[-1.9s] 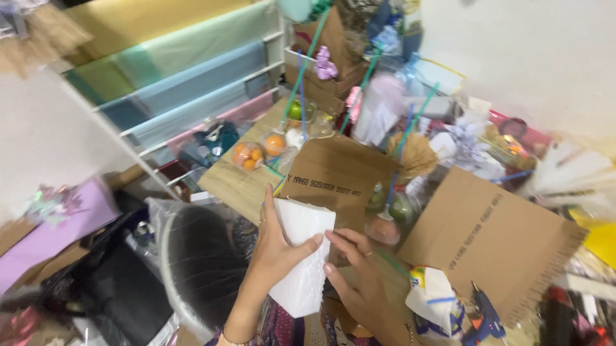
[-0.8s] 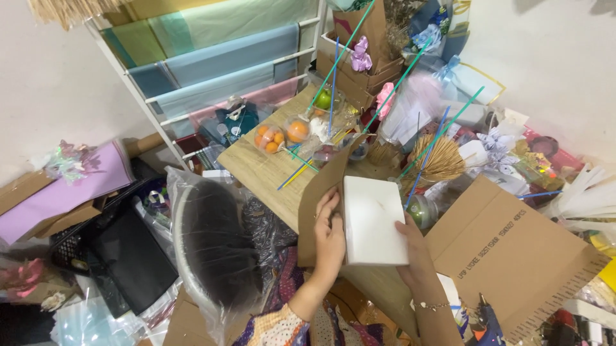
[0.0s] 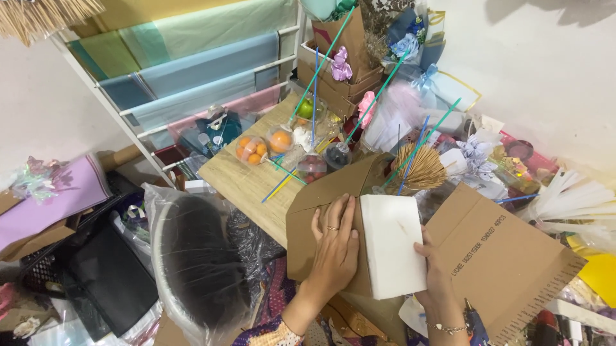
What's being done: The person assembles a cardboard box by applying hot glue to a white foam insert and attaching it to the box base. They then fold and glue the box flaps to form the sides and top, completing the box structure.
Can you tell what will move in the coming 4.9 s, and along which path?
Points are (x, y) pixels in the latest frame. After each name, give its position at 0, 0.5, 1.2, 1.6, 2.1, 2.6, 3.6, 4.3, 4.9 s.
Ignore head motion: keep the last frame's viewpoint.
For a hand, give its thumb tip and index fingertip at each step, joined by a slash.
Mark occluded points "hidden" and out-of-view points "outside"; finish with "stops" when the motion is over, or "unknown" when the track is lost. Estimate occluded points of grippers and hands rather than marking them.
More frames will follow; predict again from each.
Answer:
white foam block: (394, 245) (400, 250) (410, 273) (408, 287) (420, 303) (411, 303) (349, 259) (354, 270) (352, 262)
folded cardboard piece with narrow flap: (327, 219) (329, 221) (337, 242) (339, 242) (352, 235) (371, 216) (326, 195) (311, 222) (298, 229)
left hand: (350, 231)/(353, 199) (367, 248)/(356, 205) (383, 299)/(382, 238) (383, 315)/(389, 242) (384, 302)/(406, 277) (369, 287)/(402, 285) (318, 251)/(315, 265) (316, 286)/(312, 293) (315, 291)/(311, 297)
right hand: (416, 245)/(407, 226) (420, 246)/(411, 219) (424, 255)/(407, 237) (418, 257)/(402, 252) (433, 284)/(413, 265) (434, 298)/(431, 278) (342, 269)/(343, 256) (338, 291)/(329, 286) (337, 287)/(319, 284)

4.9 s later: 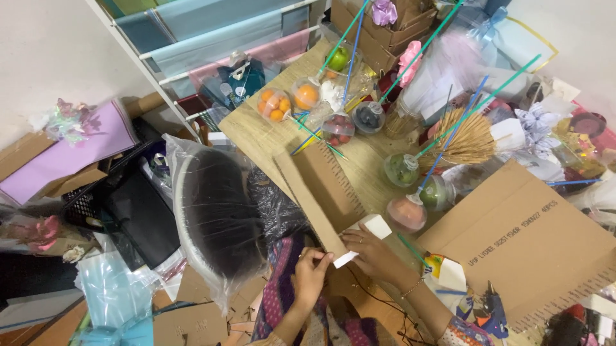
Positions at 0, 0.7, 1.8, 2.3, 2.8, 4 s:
blue hot glue gun: (494, 312) (494, 312) (494, 312) (494, 312) (494, 312) (378, 212)
left hand: (330, 256)/(325, 262) (336, 246)/(325, 246) (341, 239)/(335, 241) (344, 240)/(337, 238) (338, 243)/(338, 241) (345, 241)/(333, 237)
right hand: (353, 257)/(335, 252) (349, 239)/(355, 240) (351, 236)/(359, 239) (350, 237)/(355, 233) (483, 325)/(492, 338) (364, 229)/(371, 224)

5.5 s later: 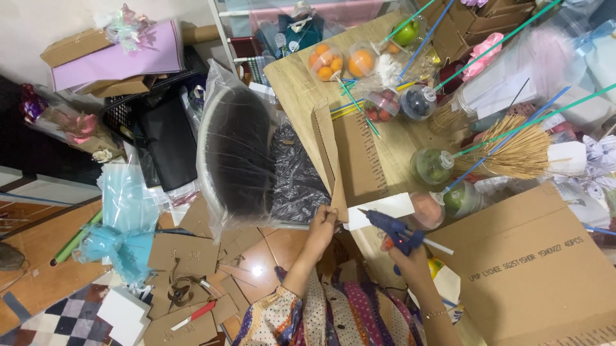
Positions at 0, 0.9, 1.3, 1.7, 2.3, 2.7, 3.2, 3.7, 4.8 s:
blue hot glue gun: (393, 231) (385, 240) (401, 259) (488, 335) (401, 260) (401, 249) hidden hidden hidden
left hand: (334, 209)/(335, 217) (333, 211)/(333, 215) (333, 211)/(337, 213) (332, 211)/(337, 211) (331, 209)/(334, 213) (326, 201)/(337, 214) (329, 203)/(333, 206) (354, 215)/(339, 207) (358, 210)/(340, 207)
right hand: (389, 248)/(385, 245) (379, 256)/(388, 261) (395, 275)/(397, 267) (469, 342)/(474, 333) (399, 274)/(410, 271) (402, 252)/(408, 251) (354, 211)/(362, 208) (366, 208)/(370, 208) (365, 213)/(371, 204)

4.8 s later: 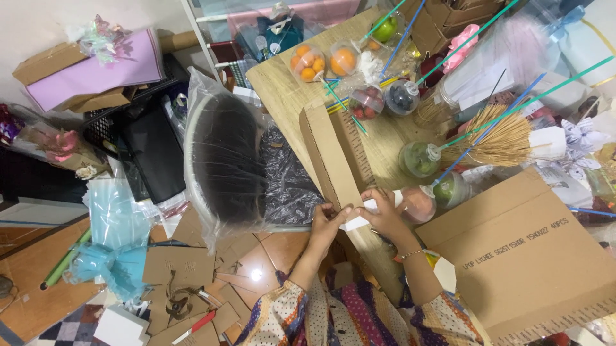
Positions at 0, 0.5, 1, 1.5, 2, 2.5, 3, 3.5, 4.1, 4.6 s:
white foam block: (373, 209) (373, 209) (377, 209) (382, 203) (378, 197) (381, 193) (378, 194) (385, 195) (374, 208) (374, 208)
folded cardboard piece with narrow flap: (335, 156) (335, 155) (335, 159) (336, 157) (335, 149) (336, 148) (340, 136) (345, 140) (351, 151) (351, 151)
large flat cardboard sheet: (522, 255) (522, 255) (522, 255) (522, 255) (522, 255) (522, 255) (522, 255) (522, 255) (509, 255) (556, 283)
left hand: (351, 208)/(333, 206) (348, 208)/(331, 206) (345, 207)/(330, 204) (318, 168)/(316, 172) (307, 109)/(301, 114) (306, 115)/(294, 110) (340, 211)/(356, 201) (342, 216)/(356, 207) (343, 156)/(353, 157) (392, 189)/(401, 189)
right hand: (358, 210)/(363, 201) (358, 204)/(364, 204) (355, 227)/(350, 218) (340, 217)/(347, 215) (343, 214)/(345, 213) (340, 211)/(361, 198) (352, 217)/(373, 205) (357, 220)/(356, 213) (499, 341)/outside outside

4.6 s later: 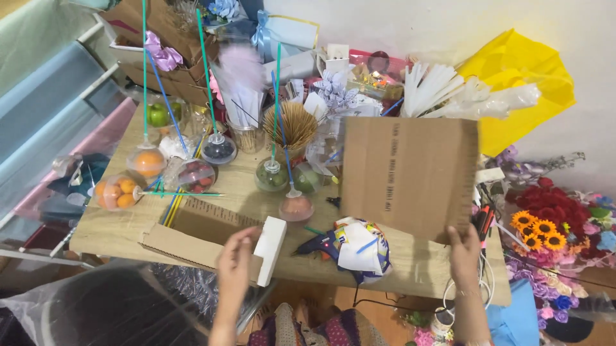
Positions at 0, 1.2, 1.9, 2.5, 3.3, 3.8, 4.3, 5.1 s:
large flat cardboard sheet: (408, 177) (215, 211) (200, 242) (136, 246) (189, 202) (212, 210) (183, 216) (196, 210)
left hand: (248, 240)/(258, 230) (157, 288)/(145, 291) (91, 266)/(114, 246) (132, 295)/(136, 268) (146, 250)/(145, 233) (160, 234)/(159, 232) (142, 253)/(140, 264) (153, 244)/(154, 258)
right hand: (448, 226)/(453, 220) (323, 251)/(320, 234) (282, 220)/(285, 207) (206, 205)/(196, 188) (261, 257)/(276, 226) (261, 267)/(278, 246) (252, 257)/(265, 241) (262, 249)/(274, 239)

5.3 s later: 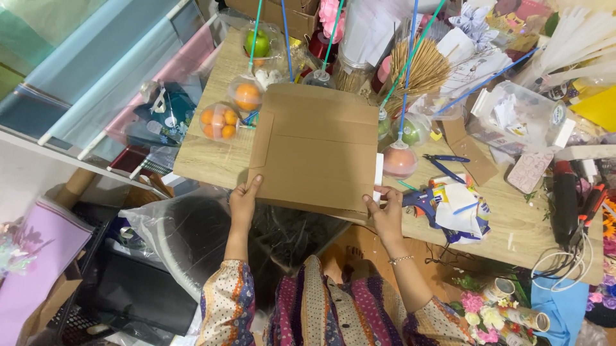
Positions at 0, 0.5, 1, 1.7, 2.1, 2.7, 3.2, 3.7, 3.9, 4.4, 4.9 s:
large flat cardboard sheet: (315, 149) (314, 150) (315, 149) (315, 150) (317, 151) (317, 152) (314, 151) (321, 152) (316, 152) (234, 126) (86, 223)
blue hot glue gun: (421, 200) (421, 200) (421, 200) (421, 200) (419, 201) (430, 206) (471, 219) (446, 227) (425, 225) (369, 208) (284, 200)
left hand: (258, 180)/(258, 191) (259, 180)/(257, 195) (257, 177)/(257, 192) (319, 200)/(315, 188) (335, 212)/(342, 206) (339, 210)/(348, 198) (256, 180)/(244, 177) (266, 177)/(267, 175) (259, 171)/(260, 171) (163, 182)/(172, 177) (53, 333)/(57, 324)
right hand: (365, 198)/(376, 190) (366, 200)/(376, 195) (366, 200)/(381, 190) (367, 200)/(378, 191) (427, 225)/(429, 213) (435, 223)/(438, 211) (447, 235)/(448, 231) (429, 241)/(426, 235) (413, 241)/(410, 234) (366, 225)/(360, 220) (291, 212)/(303, 209)

